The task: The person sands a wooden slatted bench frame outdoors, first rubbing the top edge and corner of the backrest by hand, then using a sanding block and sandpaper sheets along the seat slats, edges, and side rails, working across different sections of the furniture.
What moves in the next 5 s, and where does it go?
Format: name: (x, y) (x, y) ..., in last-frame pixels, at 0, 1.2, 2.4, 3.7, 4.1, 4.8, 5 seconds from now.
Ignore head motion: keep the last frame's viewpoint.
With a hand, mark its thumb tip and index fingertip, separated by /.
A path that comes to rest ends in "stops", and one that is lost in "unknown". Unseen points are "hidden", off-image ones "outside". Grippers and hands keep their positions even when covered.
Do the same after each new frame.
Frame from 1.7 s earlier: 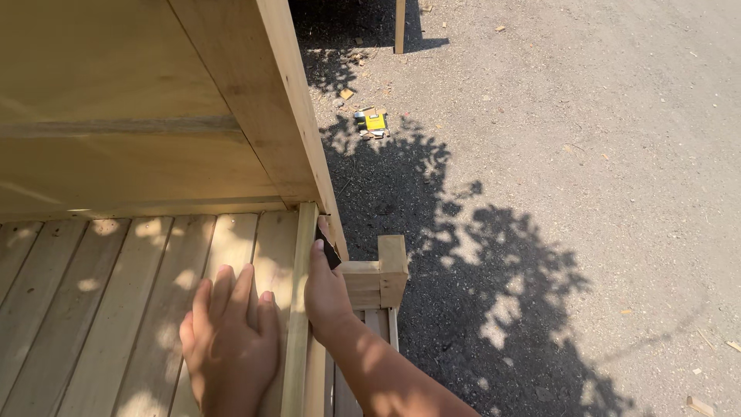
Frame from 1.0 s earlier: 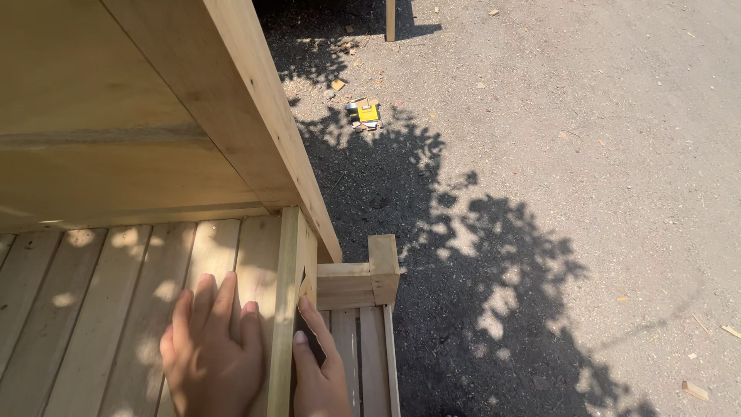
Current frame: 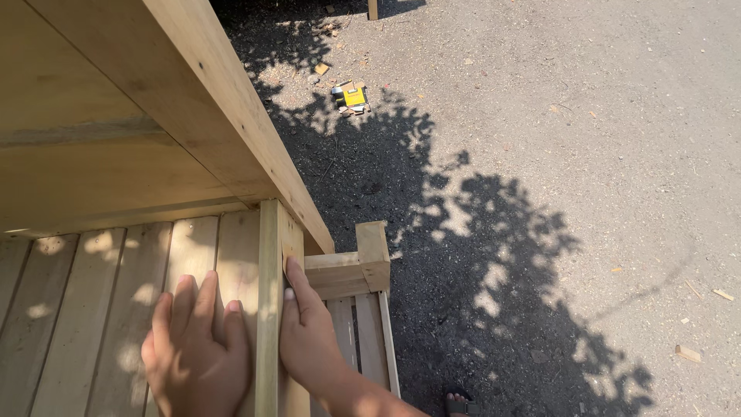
sandpaper sheet, black with tan backing: (286, 279) (289, 287) (294, 272) hidden (330, 269) (284, 228) (292, 289)
right hand: (292, 290)/(292, 260) (293, 288)/(289, 262) (298, 273)/(296, 255) (286, 280)/(286, 245) (291, 273)/(270, 229) (276, 272)/(258, 230) (295, 320)/(292, 282)

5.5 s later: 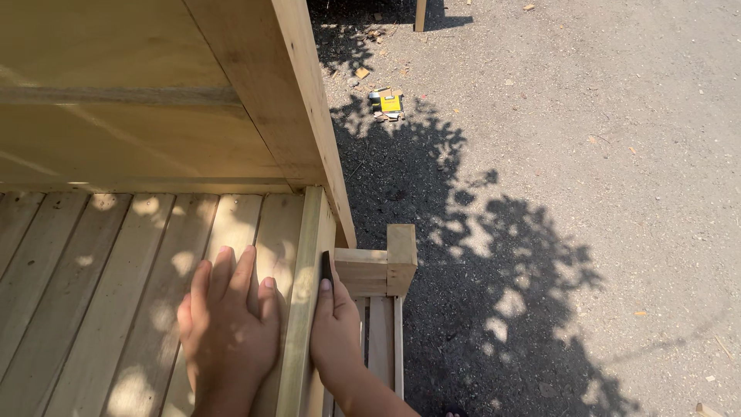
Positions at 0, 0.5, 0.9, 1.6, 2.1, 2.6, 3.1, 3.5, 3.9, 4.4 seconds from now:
sandpaper sheet, black with tan backing: (325, 266) (331, 241) (328, 279) (321, 247) (308, 324) (311, 382) (331, 292) (327, 284) (322, 353) (330, 327)
left hand: (266, 285)/(246, 250) (266, 284)/(245, 251) (265, 284)/(243, 250) (269, 282)/(246, 248) (263, 331)/(242, 289) (260, 345)/(236, 305) stops
right hand: (327, 272)/(315, 264) (330, 260)/(319, 255) (328, 286)/(319, 267) (320, 261)/(320, 227) (308, 350)/(313, 302) (313, 367)/(313, 315) (329, 313)/(316, 293) (326, 308)/(311, 294) (321, 363)/(322, 327) (328, 340)/(326, 312)

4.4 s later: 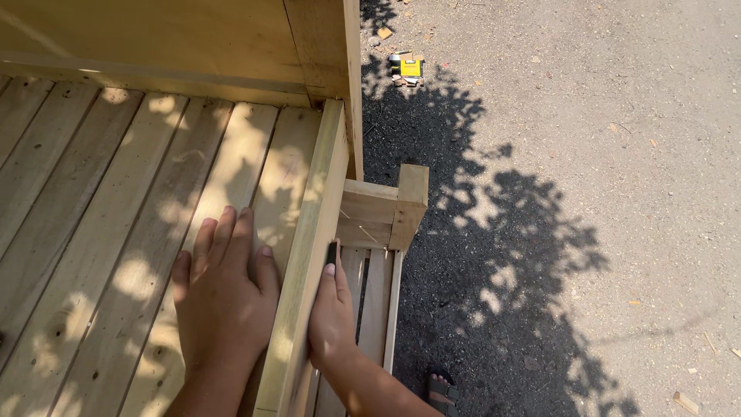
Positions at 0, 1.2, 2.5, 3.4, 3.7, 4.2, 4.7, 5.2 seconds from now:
sandpaper sheet, black with tan backing: (332, 255) (318, 205) (302, 259) (315, 201) (268, 268) (169, 413) (307, 323) (341, 125)
left hand: (260, 251)/(243, 212) (241, 252)/(239, 226) (197, 248)/(202, 225) (225, 244)/(228, 221) (209, 333)/(219, 286) outside (315, 355)/(281, 307) (349, 153)/(320, 105)
right hand: (330, 264)/(329, 242) (288, 247)/(283, 210) (297, 307)/(278, 270) (294, 238)/(280, 217) (259, 365)/(250, 338) (270, 374)/(279, 340) (339, 313)/(341, 297) (389, 221)/(386, 213)

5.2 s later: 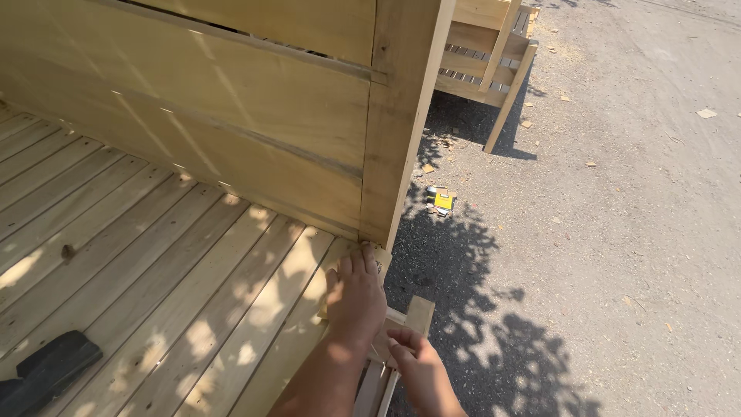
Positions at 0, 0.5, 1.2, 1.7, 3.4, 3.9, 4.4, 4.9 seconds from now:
sandpaper sheet, black with tan backing: (373, 261) outside (277, 311) (264, 338) hidden (317, 273) (238, 366) (200, 398)
left hand: (373, 282)/(361, 243) outside/(218, 408) (299, 287)/(294, 268) (291, 355)/(296, 319) outside/(291, 410) (352, 283)/(361, 266) (298, 374)/(310, 346) (263, 389)/(270, 363)
right hand: (391, 344)/(390, 335) (346, 306)/(368, 294) (340, 314)/(369, 295) (339, 313)/(369, 294) (356, 315)/(371, 293) (356, 311)/(373, 291) (343, 308)/(371, 290) (337, 311)/(373, 288)

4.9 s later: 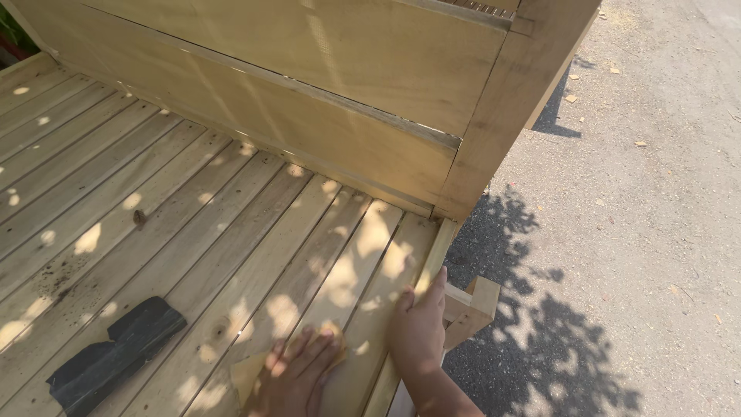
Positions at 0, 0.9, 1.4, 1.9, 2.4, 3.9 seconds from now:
sandpaper sheet, black with tan backing: (272, 368) (306, 283) (322, 244) (284, 297) (310, 274) (257, 365)
left hand: (332, 363)/(338, 338) (307, 373)/(313, 368) (368, 235)/(370, 213) (338, 295)/(343, 267) (369, 262)/(371, 245) (319, 359)/(328, 333)
right hand: (411, 290)/(446, 268) (389, 280)/(402, 249) (383, 280)/(398, 249) (384, 283)/(397, 249) (381, 284)/(398, 257) (396, 286)/(397, 252)

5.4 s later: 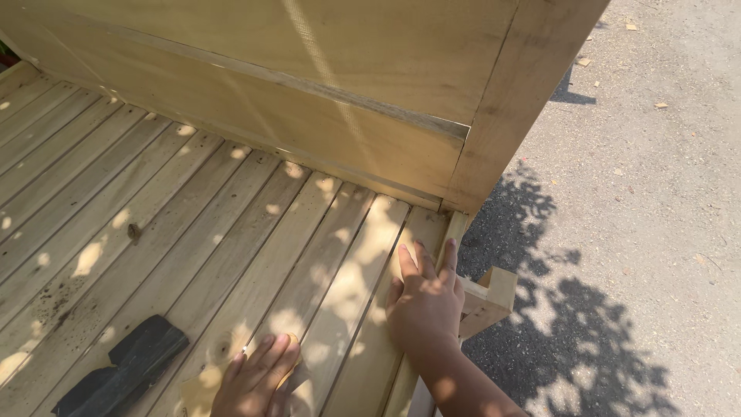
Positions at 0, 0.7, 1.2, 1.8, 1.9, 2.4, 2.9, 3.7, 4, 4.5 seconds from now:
sandpaper sheet, black with tan backing: (214, 388) (216, 387) (290, 201) (377, 211) (380, 209) (310, 186) (337, 194) (279, 184) (376, 210) (368, 207)
left hand: (284, 381)/(296, 339) (274, 370)/(280, 333) (338, 201)/(346, 184) (409, 245)/(422, 228) (419, 241)/(436, 223) (356, 206)/(370, 196) (376, 216)/(392, 205) (323, 191)/(333, 179) (405, 234)/(419, 230) (392, 227)/(406, 219)
right hand: (397, 281)/(403, 247) (389, 282)/(399, 245) (380, 284)/(390, 249) (381, 291)/(400, 254) (380, 287)/(409, 247) (384, 286)/(414, 247) (383, 284)/(410, 262) (387, 284)/(415, 264) (387, 284)/(396, 268) (388, 280)/(415, 258)

